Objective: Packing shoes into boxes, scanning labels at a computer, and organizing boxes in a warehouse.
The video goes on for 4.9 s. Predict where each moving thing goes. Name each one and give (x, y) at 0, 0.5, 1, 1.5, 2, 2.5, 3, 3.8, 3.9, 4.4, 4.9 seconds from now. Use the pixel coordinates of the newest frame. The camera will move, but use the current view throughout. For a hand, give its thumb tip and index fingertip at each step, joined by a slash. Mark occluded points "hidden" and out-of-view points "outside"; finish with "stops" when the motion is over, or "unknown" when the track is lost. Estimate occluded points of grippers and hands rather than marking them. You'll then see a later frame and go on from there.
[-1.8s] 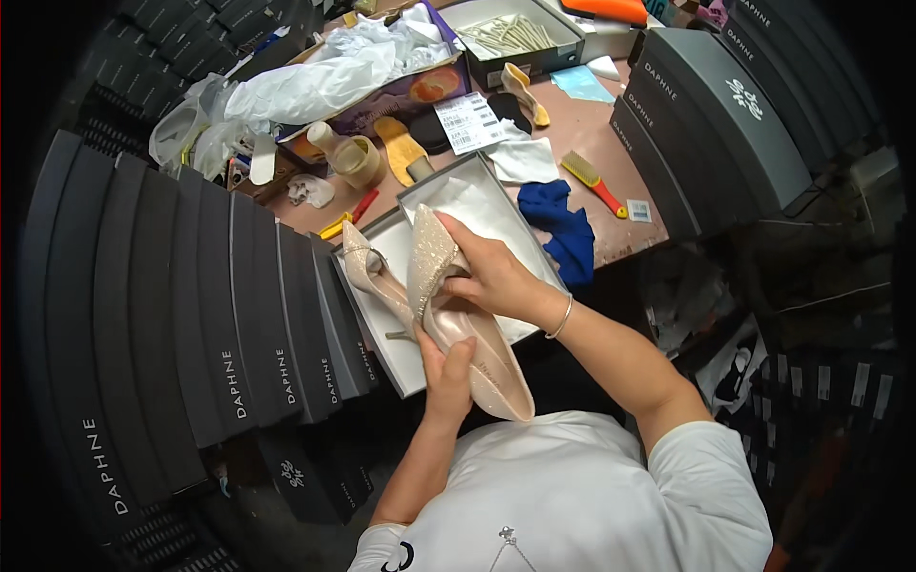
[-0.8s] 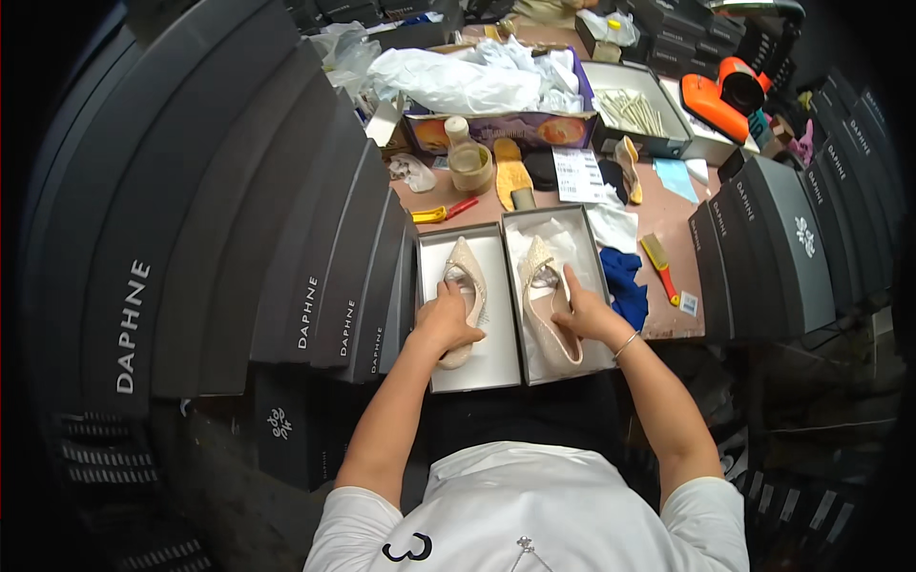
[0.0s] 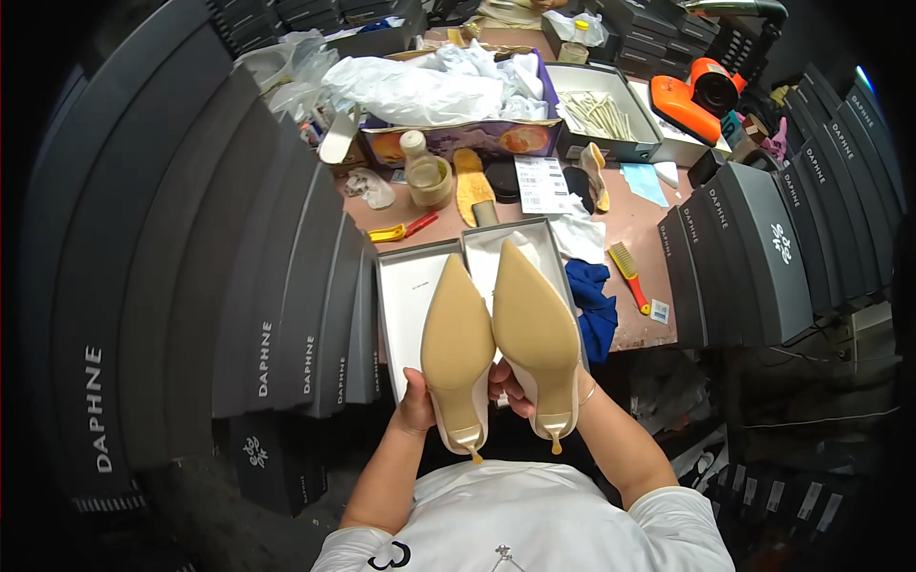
glittery beige high-heeled shoe: (538, 337) (521, 317) stops
glittery beige high-heeled shoe: (458, 350) (432, 346) (458, 324) (470, 334) (461, 421) (450, 431) (447, 410) (434, 320) stops
white and yellow wiping pad: (595, 176) (595, 176) (599, 177) (584, 210) (460, 428) (435, 417) (487, 320) (411, 151) (415, 155) (537, 148) (440, 171)
clear plastic bottle with white cap: (418, 159) (418, 159) (418, 159) (418, 159) (418, 159) (418, 159) (418, 159) (416, 174) (417, 176) (487, 137) (414, 160)
left hand: (397, 373)/(485, 344) (376, 328)/(451, 312) (407, 298)/(477, 306) (440, 305)/(495, 302) (433, 389)/(476, 387) (409, 390)/(460, 388) (411, 380)/(462, 374) (409, 281)/(452, 281) stops
right hand: (540, 346)/(499, 349) (533, 323)/(551, 281) (598, 165)/(614, 161) (588, 220)/(577, 206) (477, 434)/(466, 425) (450, 448)/(453, 445) (477, 334)/(479, 328) (423, 157)/(403, 133) (427, 163)/(408, 135) (536, 130)/(542, 124) (437, 189)/(437, 159)

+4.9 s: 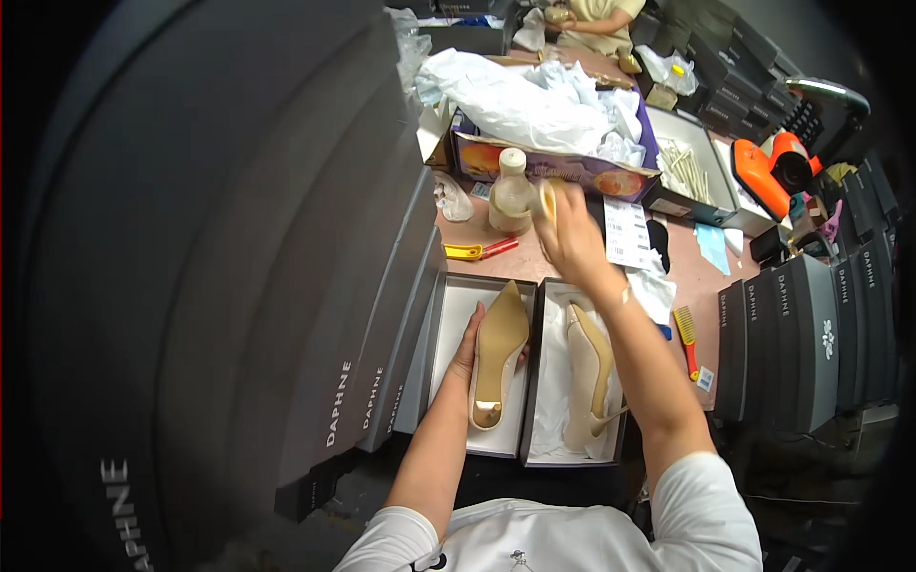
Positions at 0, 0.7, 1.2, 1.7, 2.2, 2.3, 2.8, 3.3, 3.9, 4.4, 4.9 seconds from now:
glittery beige high-heeled shoe: (588, 372) (588, 372) (588, 372) (588, 372) (588, 372) (588, 372) (584, 373) (621, 412) (515, 467) (506, 481) (490, 476)
glittery beige high-heeled shoe: (497, 352) (486, 451) (489, 439) (484, 450) (482, 446) (487, 459) (479, 355) (488, 342) stops
white and yellow wiping pad: (547, 204) (499, 435) (453, 477) (495, 489) (473, 492) (515, 391) (614, 404) (560, 488) (560, 503) (537, 439) (501, 415)
left hand: (476, 300)/(522, 315) (472, 416)/(516, 419) (461, 419)/(515, 423) (468, 425)/(512, 407) (465, 434)/(512, 407) (476, 438)/(534, 431) (508, 346)/(481, 297) (538, 361)/(569, 361) (526, 417)/(572, 425) (499, 446)/(535, 427) (472, 429)/(516, 424)
right hand: (538, 222)/(544, 189) (508, 473)/(507, 468) (478, 485)/(481, 478) (514, 482)/(520, 482) (500, 496)/(495, 488) (496, 444)/(501, 429) (611, 420)/(618, 407) (589, 486)/(588, 474) (500, 556)/(495, 546) (545, 448)/(551, 446) (503, 470)/(508, 462)

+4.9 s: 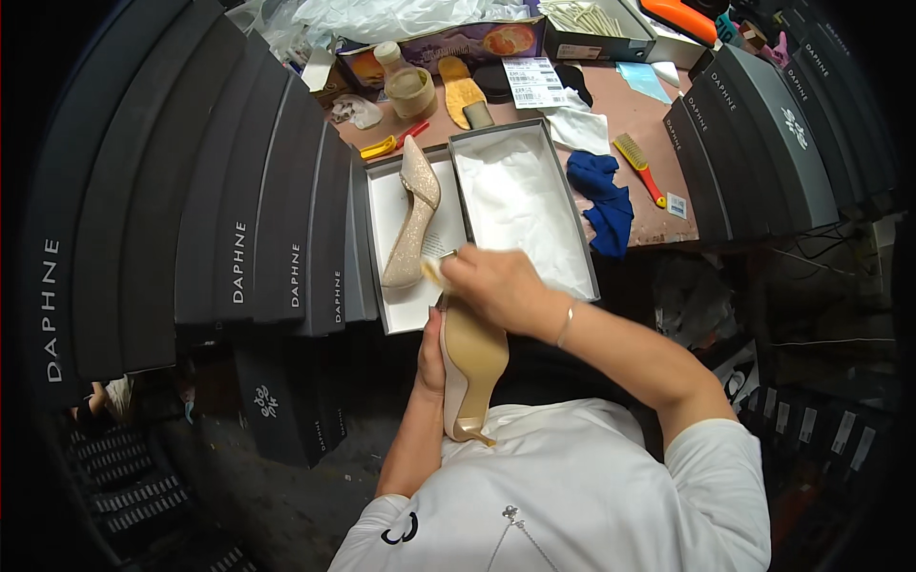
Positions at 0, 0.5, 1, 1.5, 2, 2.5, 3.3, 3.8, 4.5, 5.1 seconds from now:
glittery beige high-heeled shoe: (471, 360) (464, 344) (494, 350) (497, 345) (495, 347) (487, 344) (482, 367) (455, 362) (429, 295) (548, 217)
white and yellow wiping pad: (434, 272) (465, 351) (510, 360) (506, 373) (478, 301) (458, 263) (452, 331) (471, 405) (599, 122) (599, 122)
left hand: (423, 305)/(474, 292) (426, 302)/(477, 290) (454, 297)/(489, 281) (462, 302)/(497, 272) (454, 298)/(490, 269) (444, 298)/(482, 281) (451, 310)/(479, 294) (408, 320)/(460, 295) (355, 254)/(403, 218) (436, 261)/(437, 243)
right hand: (459, 335)/(457, 322) (490, 357)/(491, 349) (517, 349)/(514, 344) (510, 354)/(516, 347) (498, 307)/(497, 303) (483, 292)/(486, 289) (487, 342)/(477, 331) (492, 404)/(495, 399) (508, 233)/(517, 161) (560, 274)/(530, 257)

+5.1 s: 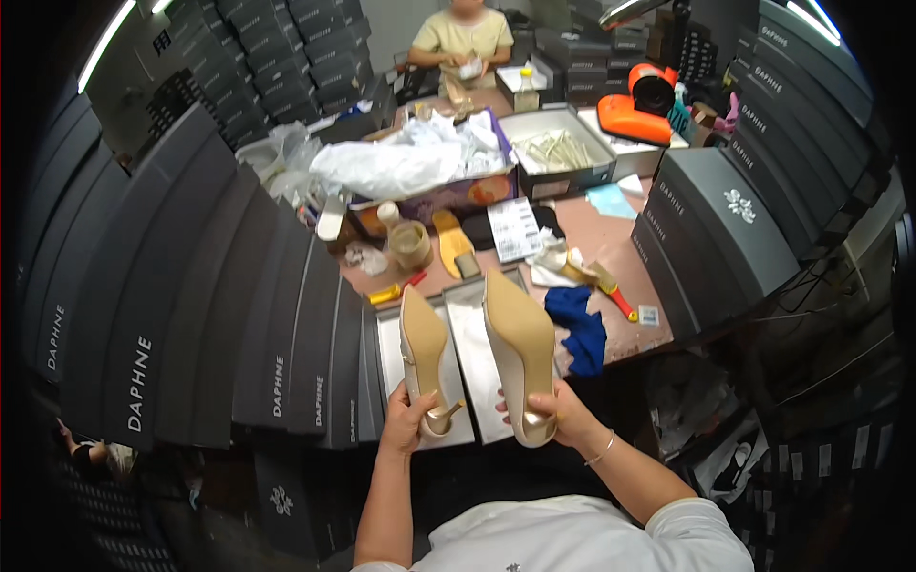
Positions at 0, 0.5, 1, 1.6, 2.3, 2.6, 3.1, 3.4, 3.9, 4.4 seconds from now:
glittery beige high-heeled shoe: (520, 350) (502, 366) (581, 273) (600, 293) (600, 293) (600, 293) (600, 293) (600, 293) (583, 297) (583, 337)
glittery beige high-heeled shoe: (425, 357) (453, 392) (399, 359) (390, 370) stops
thin white shoe bag: (477, 350) (477, 350) (477, 350) (492, 353) (483, 380) (491, 374) (475, 361) (477, 355) (464, 352) (464, 352)
left hand: (431, 391)/(433, 375) (431, 413)/(468, 394) (419, 381)/(404, 369) (500, 433)/(459, 384) (437, 401)/(433, 378) (499, 458)/(472, 409) (378, 328)/(310, 289) (474, 435)/(454, 398) (461, 439)/(461, 410) (447, 429)/(442, 397)
right hand: (529, 397)/(507, 384) (519, 399)/(496, 387) (591, 324)/(595, 288) (492, 313)/(503, 312) (511, 442)/(507, 430) (514, 419)/(505, 399) (479, 258)/(479, 250) (487, 310)/(493, 278) (593, 341)/(602, 316) (599, 415)/(605, 360)

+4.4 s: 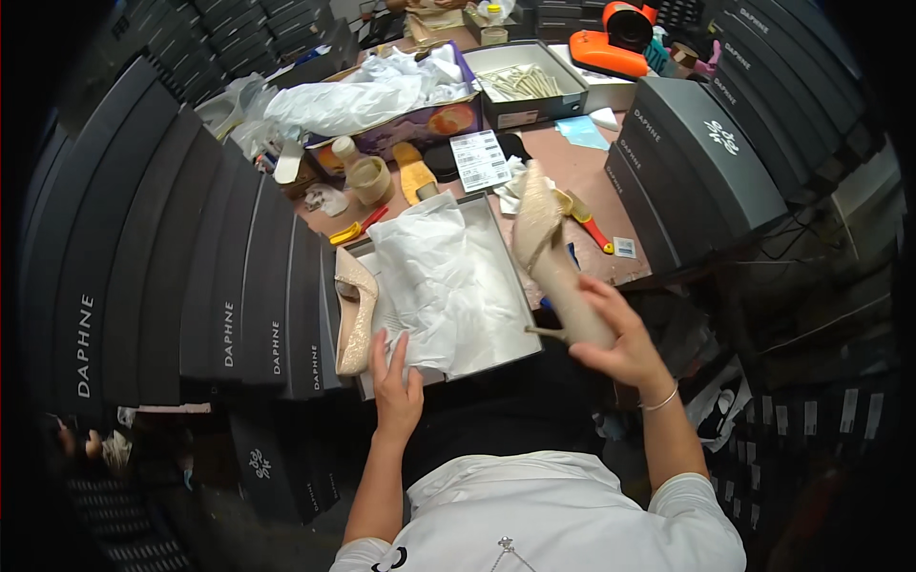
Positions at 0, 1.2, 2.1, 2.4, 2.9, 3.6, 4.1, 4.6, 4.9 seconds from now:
glittery beige high-heeled shoe: (555, 265) (531, 329) (521, 341) (490, 354) (509, 336) (486, 325) (495, 336) (492, 335) (505, 348)
thin white shoe bag: (429, 283) (429, 283) (421, 280) (425, 290) (418, 281) (420, 282) (422, 282) (420, 282) (408, 303)
left hand: (415, 371)/(407, 336) (417, 366)/(405, 344) (429, 356)/(424, 348) (388, 324)/(387, 300) (441, 351)/(443, 324) (367, 292)/(362, 273) (448, 348)/(408, 300) (402, 321)/(390, 301) (435, 372)/(429, 348)
right hand: (576, 352)/(580, 290) (593, 400)/(569, 345) (540, 380)/(534, 339) (569, 373)/(527, 356) (567, 319)/(512, 331) (583, 318)/(532, 324) (585, 331)/(531, 338) (579, 324)/(526, 336) (550, 337)/(494, 333)

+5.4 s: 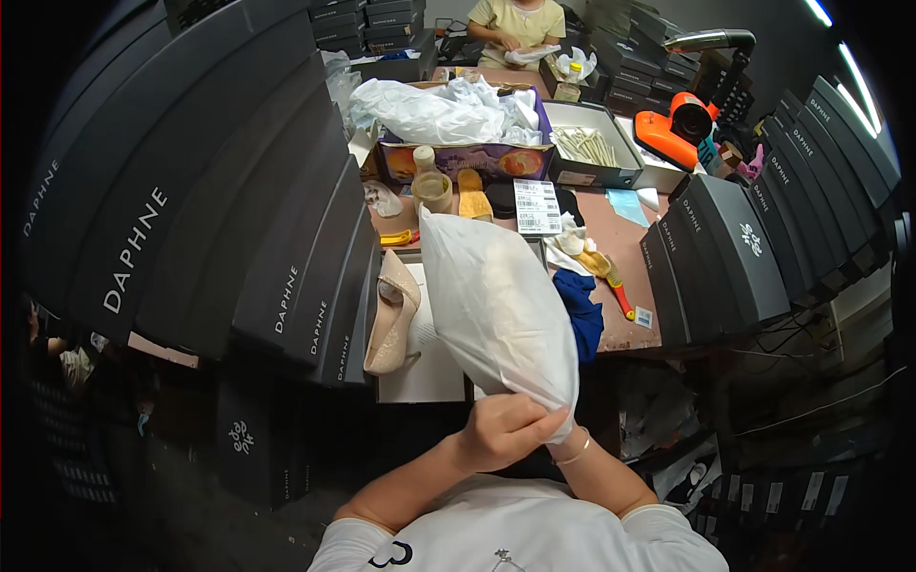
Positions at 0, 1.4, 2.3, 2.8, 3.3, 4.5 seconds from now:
glittery beige high-heeled shoe: (512, 322) (619, 354) (671, 357) hidden hidden hidden
thin white shoe bag: (501, 315) (612, 360) (666, 362) (508, 364) (515, 354) (515, 354)
thin white shoe bag: (520, 287) (520, 287) (485, 273) (493, 239) (493, 278) (453, 357)
white foam sheet: hidden hidden (538, 350) (533, 311) (605, 267) (521, 289)
left hand: (534, 420)/(556, 406) (516, 370)/(531, 340) (513, 323)/(530, 308) (512, 298)/(528, 298) (447, 292)/(459, 269) (415, 340)/(430, 327)
right hand: (539, 371)/(523, 344) (604, 377)/(599, 357) (662, 374)/(644, 347) (498, 349)/(504, 322) (530, 316)/(538, 260) (482, 372)/(484, 314)

